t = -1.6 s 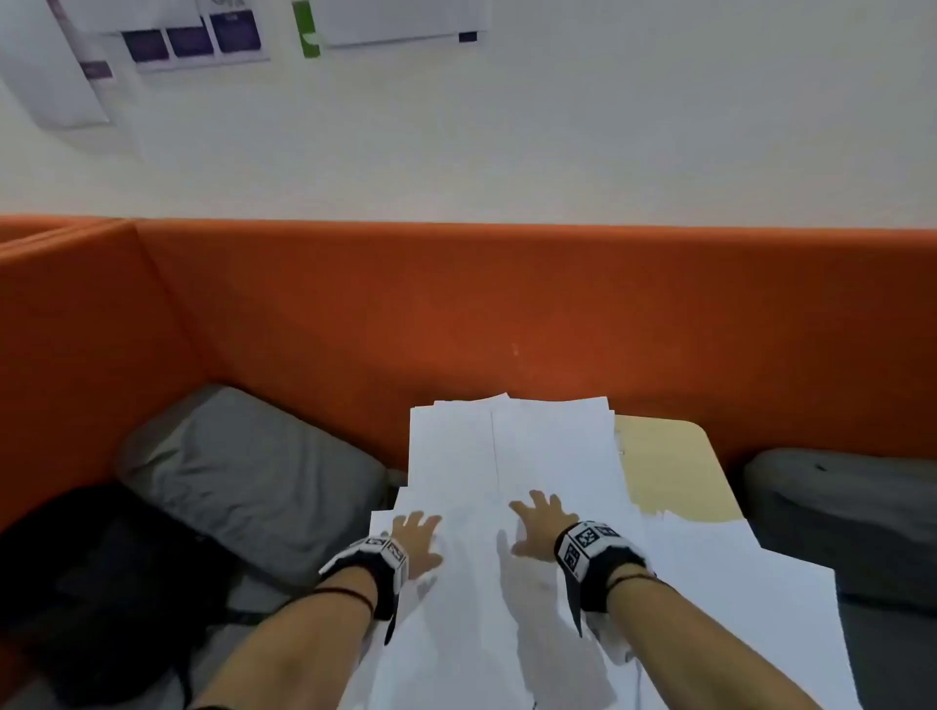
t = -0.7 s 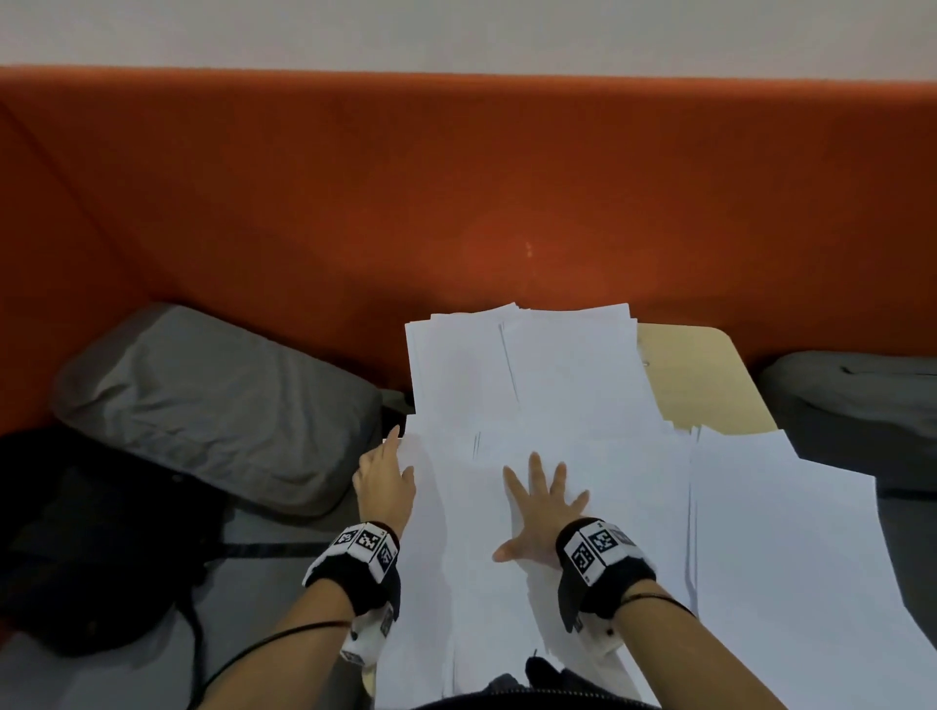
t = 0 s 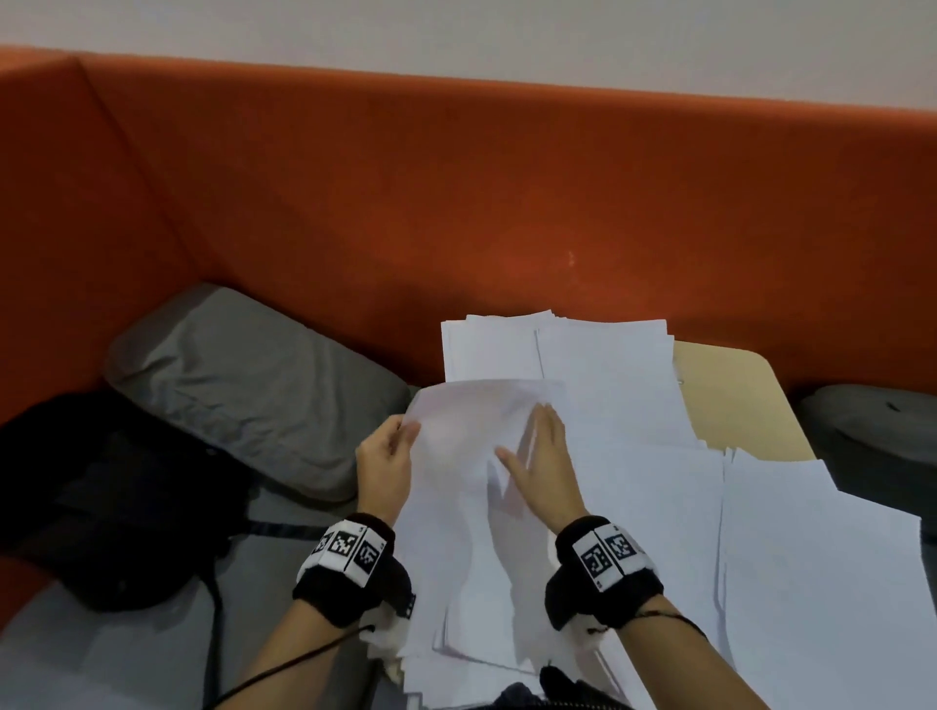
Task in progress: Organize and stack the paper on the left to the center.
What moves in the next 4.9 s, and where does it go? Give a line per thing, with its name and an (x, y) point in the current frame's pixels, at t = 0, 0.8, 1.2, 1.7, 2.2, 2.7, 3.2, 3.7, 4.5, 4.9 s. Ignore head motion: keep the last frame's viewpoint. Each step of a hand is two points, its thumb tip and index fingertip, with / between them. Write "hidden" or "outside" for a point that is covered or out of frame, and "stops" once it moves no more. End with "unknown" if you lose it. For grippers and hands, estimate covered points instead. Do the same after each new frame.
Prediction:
stack of white paper sheets: (476, 505) (519, 523) (524, 525) (497, 445) (522, 392) (530, 508) (530, 517) (531, 518) (533, 513) (554, 500)
left hand: (416, 423)/(416, 448) (448, 482)/(434, 429) (474, 467)/(459, 456) (427, 398)/(441, 397) (449, 367)/(454, 350) (439, 467)/(440, 453) (450, 469)/(434, 458) (429, 457)/(416, 435) (444, 470)/(438, 446) (424, 455)/(397, 418)
right hand: (500, 444)/(538, 405) (531, 503)/(550, 464) (530, 507)/(547, 465) (550, 425)/(574, 402) (561, 387)/(563, 379) (591, 479)/(596, 481) (591, 489)/(597, 488) (597, 491)/(599, 492) (594, 494)/(597, 496) (611, 494)/(620, 495)

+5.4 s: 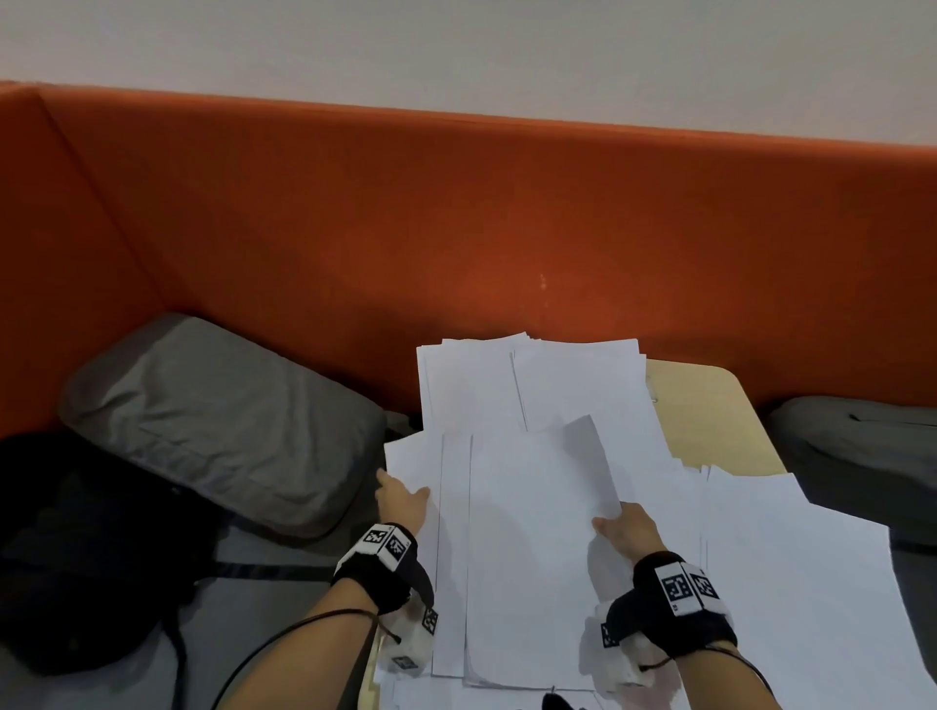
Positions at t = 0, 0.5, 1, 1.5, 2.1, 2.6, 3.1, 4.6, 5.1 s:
stack of white paper sheets: (539, 553) (543, 550) (544, 522) (496, 462) (500, 430) (516, 440) (512, 547) stops
left hand: (427, 491)/(387, 468) (457, 485)/(440, 476) (433, 463)/(437, 473) (434, 438)/(437, 418) (436, 395)/(422, 375) (450, 434)/(436, 411) (416, 502)/(408, 494) (421, 485)/(420, 472) (413, 476)/(418, 476)
right hand: (597, 522)/(603, 519) (604, 523)/(611, 521) (611, 510)/(613, 514) (549, 453)/(561, 443) (547, 424)/(549, 415) (568, 425)/(570, 427) (566, 520)/(573, 524) stops

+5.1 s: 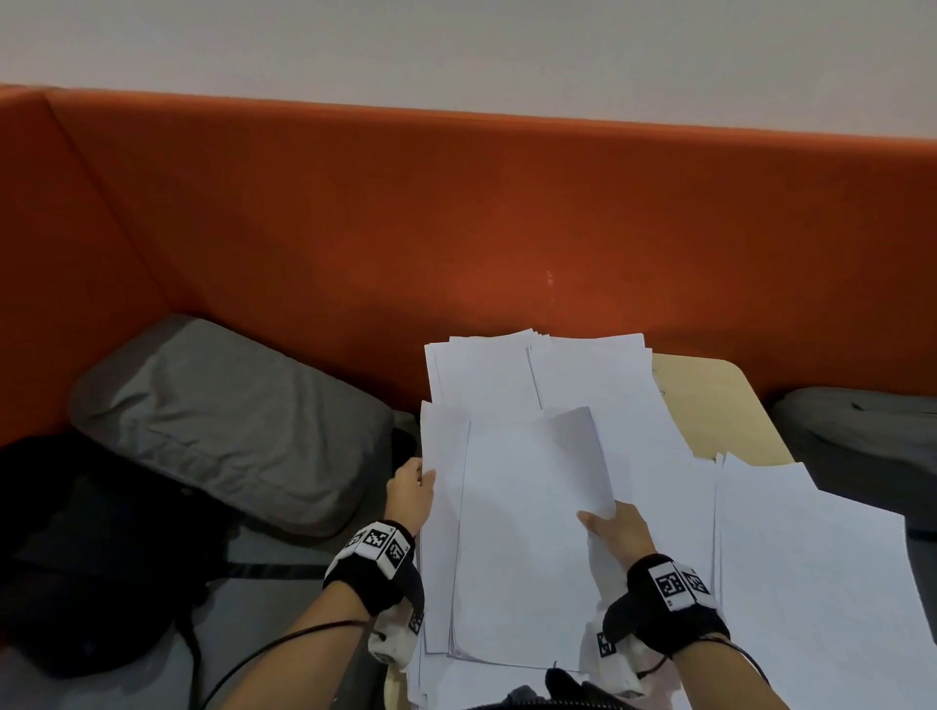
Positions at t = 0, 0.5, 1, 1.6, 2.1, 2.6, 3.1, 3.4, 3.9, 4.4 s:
stack of white paper sheets: (530, 539) (524, 534) (525, 536) (526, 536) (532, 511) (519, 370) (520, 406) (538, 476) (527, 504) (527, 504)
left hand: (428, 470)/(433, 470) (423, 463)/(439, 474) (433, 466)/(444, 466) (423, 473)/(426, 470) (424, 439)/(446, 441) (440, 367)/(437, 340) (459, 438)/(459, 422) (413, 464)/(422, 463) (429, 476)/(425, 482) (442, 467)/(445, 457)
right hand: (580, 514)/(589, 519) (568, 506)/(578, 509) (568, 507)/(579, 514) (568, 507)/(578, 513) (580, 492)/(586, 494) (568, 384)/(567, 367) (561, 421)/(563, 416) (583, 475)/(589, 481) (575, 499)/(584, 507) (571, 498)/(577, 502)

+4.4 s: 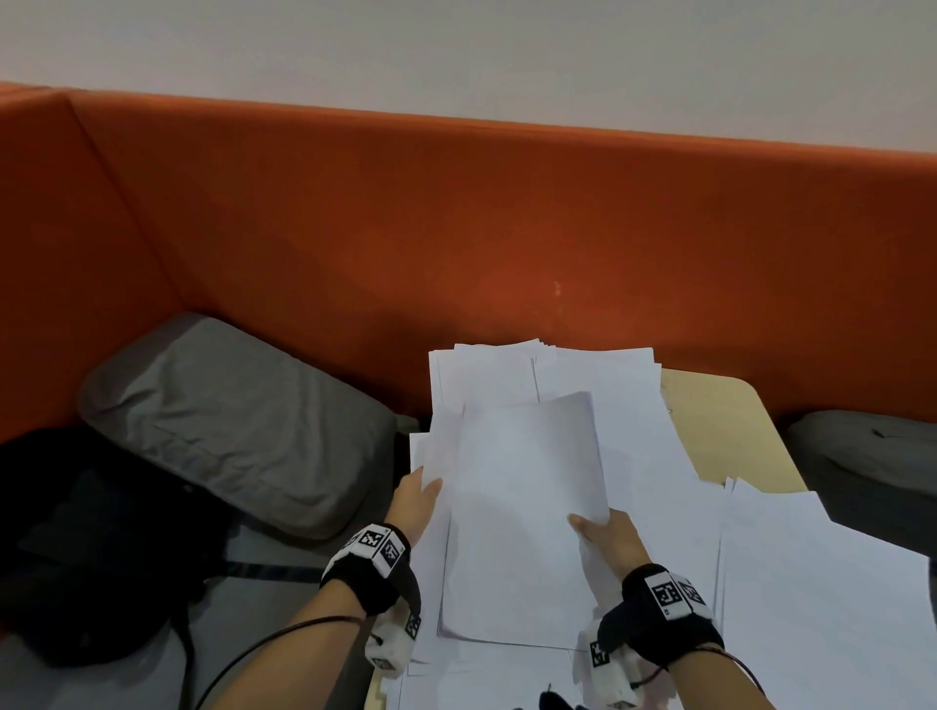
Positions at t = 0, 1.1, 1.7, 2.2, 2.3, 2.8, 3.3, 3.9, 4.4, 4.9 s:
stack of white paper sheets: (523, 521) (507, 426) (523, 519) (523, 516) (523, 514) (490, 409) (497, 442) (513, 509) (504, 537) (483, 451)
left hand: (438, 479)/(442, 469) (423, 419)/(432, 411) (426, 483)/(415, 460) (440, 480)/(440, 472) (437, 479)/(442, 471) (433, 401)/(432, 383) (442, 400)/(445, 388) (397, 490)/(401, 497) (415, 483)/(413, 475) (442, 423)/(443, 402)
right hand: (568, 517)/(575, 521) (564, 420)/(566, 406) (575, 509)/(581, 513) (574, 509)/(578, 512) (575, 506)/(576, 506) (537, 442)/(562, 420) (539, 434)/(544, 423) (559, 503)/(564, 498) (547, 525)/(554, 518) (530, 454)/(548, 433)

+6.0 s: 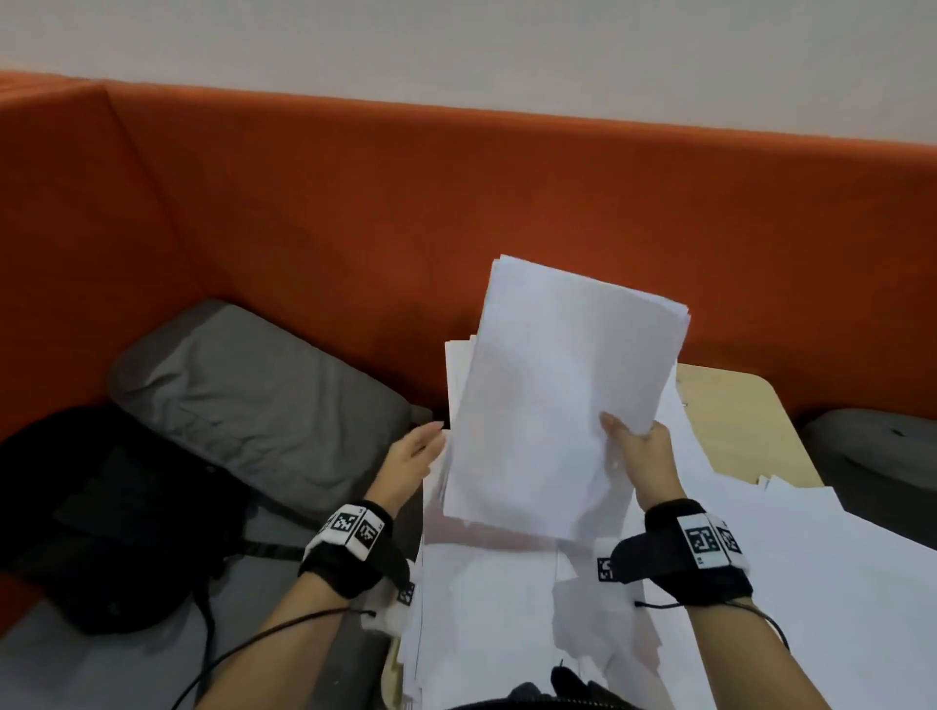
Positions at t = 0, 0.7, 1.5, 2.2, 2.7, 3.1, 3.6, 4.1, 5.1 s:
stack of white paper sheets: (564, 398) (530, 532) (538, 504) (525, 377) (534, 426) (536, 411) (557, 478) (542, 507) (544, 505)
left hand: (444, 440)/(445, 427) (434, 478)/(431, 462) (439, 445)/(440, 464) (440, 359)/(450, 333) (470, 386)/(479, 368) (467, 430)/(475, 418) (428, 489)/(428, 474) (437, 496)/(439, 480) (443, 485)/(437, 502)
right hand: (602, 413)/(605, 414) (579, 513)/(588, 517) (583, 489)/(588, 491) (567, 397)/(566, 383) (572, 402)/(577, 395) (575, 430)/(578, 431) (605, 488)/(611, 494) (587, 513)/(596, 521) (589, 515)/(596, 521)

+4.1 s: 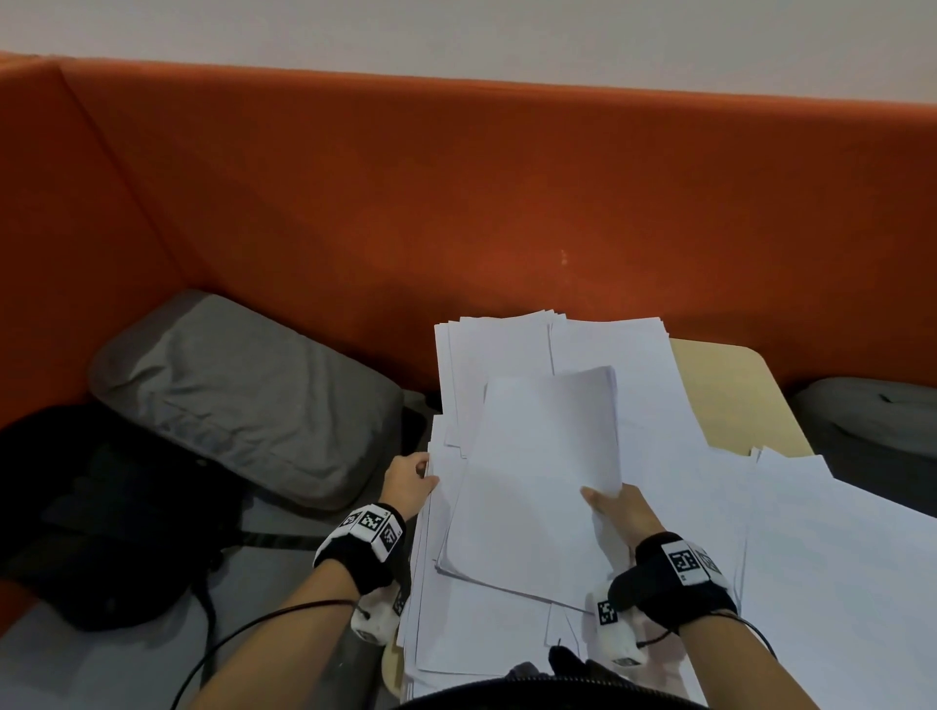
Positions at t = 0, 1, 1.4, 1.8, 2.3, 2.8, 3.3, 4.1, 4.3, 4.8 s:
stack of white paper sheets: (537, 486) (539, 484) (543, 484) (536, 493) (550, 471) (527, 497) (515, 385) (552, 489) (557, 493) (565, 494)
left hand: (431, 480)/(433, 464) (437, 468)/(432, 485) (444, 462)/(425, 474) (425, 469)/(436, 472) (418, 435)/(420, 444) (397, 467)/(409, 455) (362, 388)/(367, 371) (460, 557)/(475, 533) (465, 542)/(459, 544) (454, 529)/(469, 507)
right hand: (582, 491)/(591, 498) (584, 492)/(591, 498) (585, 491)/(592, 496) (581, 494)/(588, 500) (590, 475)/(596, 476) (574, 493)/(580, 496) (574, 400)/(564, 404) (613, 480)/(619, 487) (614, 483)/(619, 489) (619, 477)/(644, 487)

